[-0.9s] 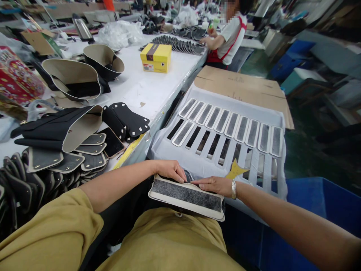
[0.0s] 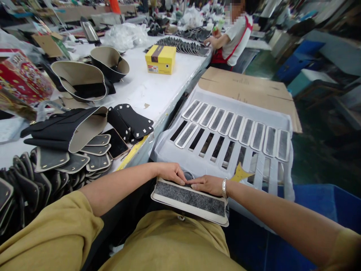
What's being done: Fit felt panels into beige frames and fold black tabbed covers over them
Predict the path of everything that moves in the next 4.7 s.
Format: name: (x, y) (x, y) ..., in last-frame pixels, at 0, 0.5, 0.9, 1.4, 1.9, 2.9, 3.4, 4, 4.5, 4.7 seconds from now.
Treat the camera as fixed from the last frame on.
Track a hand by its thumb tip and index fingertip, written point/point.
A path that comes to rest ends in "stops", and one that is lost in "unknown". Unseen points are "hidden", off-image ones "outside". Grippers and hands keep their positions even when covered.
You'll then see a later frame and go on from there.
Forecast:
black cover with beige-framed felt panel: (190, 202) (191, 201) (190, 198) (189, 199) (191, 197) stops
left hand: (184, 187)/(188, 185) (174, 183)/(177, 181) (167, 181)/(175, 178) (206, 220)/(205, 219) (204, 215)/(206, 216) (214, 215)/(212, 219) (213, 215)/(212, 213) (161, 200)/(161, 199) (160, 194)/(160, 196) (159, 196)/(161, 197)
right hand: (191, 187)/(185, 183) (182, 185)/(178, 182) (217, 195)/(209, 187) (227, 229)/(222, 225) (227, 223)/(224, 226) (225, 222)/(224, 230) (223, 215)/(225, 216) (221, 215)/(221, 219) (217, 214)/(218, 216) (217, 214)/(219, 216)

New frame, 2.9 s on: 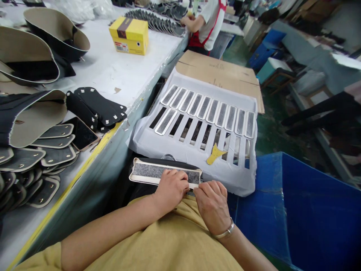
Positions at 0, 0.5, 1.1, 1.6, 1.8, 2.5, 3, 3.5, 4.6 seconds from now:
left hand: (189, 187)/(187, 191) (188, 187)/(187, 186) (136, 182)/(137, 182) (135, 177)/(136, 179) (134, 178)/(137, 180) (136, 174)/(137, 176) (137, 176)/(134, 177) (148, 186)/(152, 181) (179, 185)/(176, 187)
right hand: (197, 191)/(197, 197) (196, 186)/(198, 186) (194, 186)/(194, 189) (191, 186)/(193, 187) (191, 186)/(194, 187) (187, 183)/(193, 183) (188, 183)/(192, 185) (189, 189)/(192, 189) (193, 202)/(189, 188)

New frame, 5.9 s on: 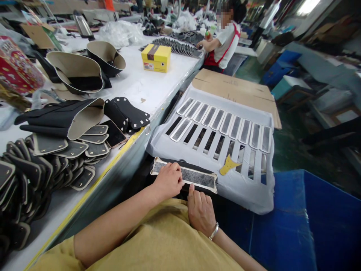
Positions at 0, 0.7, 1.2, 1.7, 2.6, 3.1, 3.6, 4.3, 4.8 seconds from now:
black cover with beige-framed felt panel: (185, 178) (184, 176) (185, 177) (182, 175) (179, 173) (176, 172) (178, 174) (183, 178) (183, 178)
left hand: (182, 181)/(179, 184) (174, 178)/(171, 179) (175, 189)/(177, 179) (174, 184)/(173, 180) (165, 178)/(162, 176) (160, 175)/(154, 157) (160, 175)/(153, 159) stops
right hand: (193, 198)/(191, 185) (187, 193)/(184, 181) (194, 191)/(195, 187) (185, 188)/(190, 183) (174, 182)/(187, 183) (168, 180)/(180, 182) (162, 180)/(180, 183) (200, 182)/(198, 204) (197, 183)/(187, 197)

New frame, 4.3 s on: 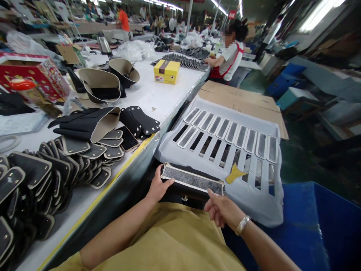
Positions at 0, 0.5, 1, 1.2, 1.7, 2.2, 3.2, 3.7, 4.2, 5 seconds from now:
yellow forked scraper tool: (235, 173) (235, 173) (235, 173) (235, 173) (235, 173) (235, 173) (243, 186) (231, 207) (235, 202) (238, 209)
left hand: (172, 178)/(164, 165) (172, 177)/(165, 165) (171, 176)/(165, 165) (167, 178)/(163, 164) (184, 184)/(189, 169) (218, 195)/(222, 180) (218, 205)/(230, 192) (219, 206)/(231, 194) (217, 204)/(230, 189) (232, 168)/(233, 187)
right hand: (208, 187)/(206, 209) (204, 188)/(195, 201) (173, 175)/(168, 189) (170, 189)/(166, 206) (247, 202)/(244, 206) (239, 178)/(240, 180) (245, 184)/(244, 187) (237, 197)/(236, 204) (232, 181)/(230, 190) (232, 180)/(231, 187)

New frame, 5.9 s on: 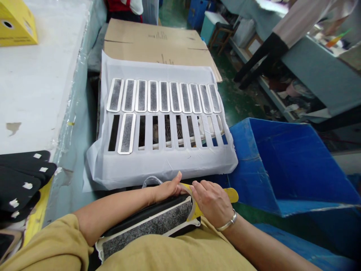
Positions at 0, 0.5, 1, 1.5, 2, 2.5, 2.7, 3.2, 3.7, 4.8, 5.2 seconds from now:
black cover with beige-framed felt panel: (149, 229) (150, 228) (151, 229) (149, 228) (145, 236) (151, 238) (147, 241) (148, 238) (143, 238) (151, 225) (145, 241)
yellow forked scraper tool: (209, 198) (206, 191) (203, 191) (202, 191) (202, 188) (142, 209) (133, 210) (100, 222) (94, 227) (98, 225) (121, 227)
left hand: (180, 172)/(188, 200) (178, 175)/(191, 205) (179, 193)/(184, 196) (180, 190)/(178, 195) (167, 183)/(176, 197) (67, 256)/(104, 227) (67, 262)/(102, 228) (64, 261)/(105, 227) (57, 263)/(104, 228) (94, 253)/(107, 234) (77, 257)/(100, 230)
right hand: (192, 188)/(193, 188) (188, 186)/(191, 188) (184, 191)/(189, 191) (181, 190)/(187, 189) (188, 172)/(196, 179) (115, 211)/(135, 202) (105, 217)/(129, 205) (70, 243)/(100, 221) (61, 254)/(93, 228) (74, 262)/(99, 233) (92, 244)/(115, 224)

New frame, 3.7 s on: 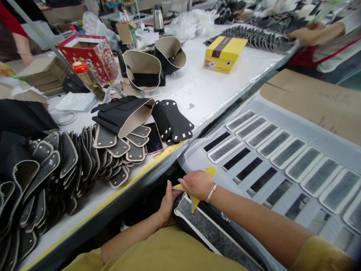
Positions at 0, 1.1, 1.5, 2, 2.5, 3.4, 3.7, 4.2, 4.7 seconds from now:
black cover with beige-framed felt panel: (214, 234) (214, 233) (219, 240) (212, 235) (212, 234) (218, 242) (221, 243) (219, 242) (217, 240)
yellow forked scraper tool: (197, 188) (198, 190) (210, 207) outside outside outside outside outside outside
left hand: (170, 180)/(192, 192) (176, 196)/(181, 194) (183, 191)/(193, 192) (193, 194)/(195, 196) outside/(275, 262) outside/(276, 260) (244, 270)/(281, 268) (239, 265)/outside outside
right hand: (179, 180)/(186, 184) (179, 191)/(186, 190) (190, 194)/(196, 198) (309, 262)/(292, 261) outside outside outside outside outside

